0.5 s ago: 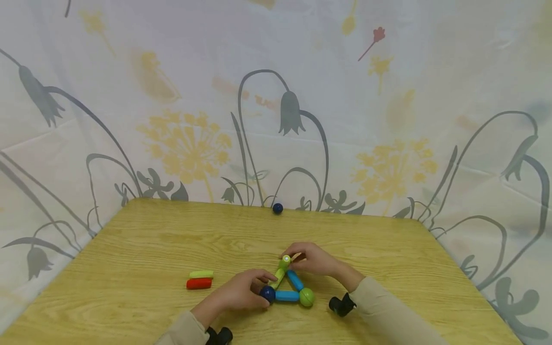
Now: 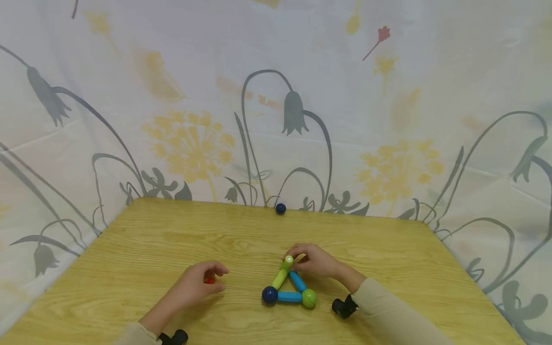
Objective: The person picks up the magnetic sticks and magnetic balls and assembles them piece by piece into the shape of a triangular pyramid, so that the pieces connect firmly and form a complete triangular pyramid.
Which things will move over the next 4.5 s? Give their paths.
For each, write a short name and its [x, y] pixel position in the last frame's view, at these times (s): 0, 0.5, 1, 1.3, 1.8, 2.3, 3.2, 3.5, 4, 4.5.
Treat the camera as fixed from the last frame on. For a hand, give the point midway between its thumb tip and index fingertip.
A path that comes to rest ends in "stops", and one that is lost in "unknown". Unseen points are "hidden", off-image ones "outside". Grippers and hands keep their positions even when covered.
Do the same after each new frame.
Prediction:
red magnetic stick: [208, 281] [203, 283] [210, 288] [232, 283] [267, 282] [289, 283] [303, 287] stops
left hand: [231, 279] [215, 281] [222, 288] [242, 278] [275, 275] [294, 277] [306, 283] [300, 280] [253, 267] [217, 264]

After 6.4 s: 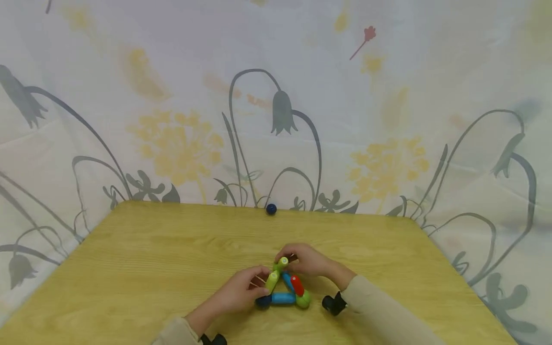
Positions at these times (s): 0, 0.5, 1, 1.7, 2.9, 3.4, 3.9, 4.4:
dark blue magnetic ball: [271, 209] [271, 209] [271, 209] [281, 226] [282, 261] [283, 267] [285, 268] hidden

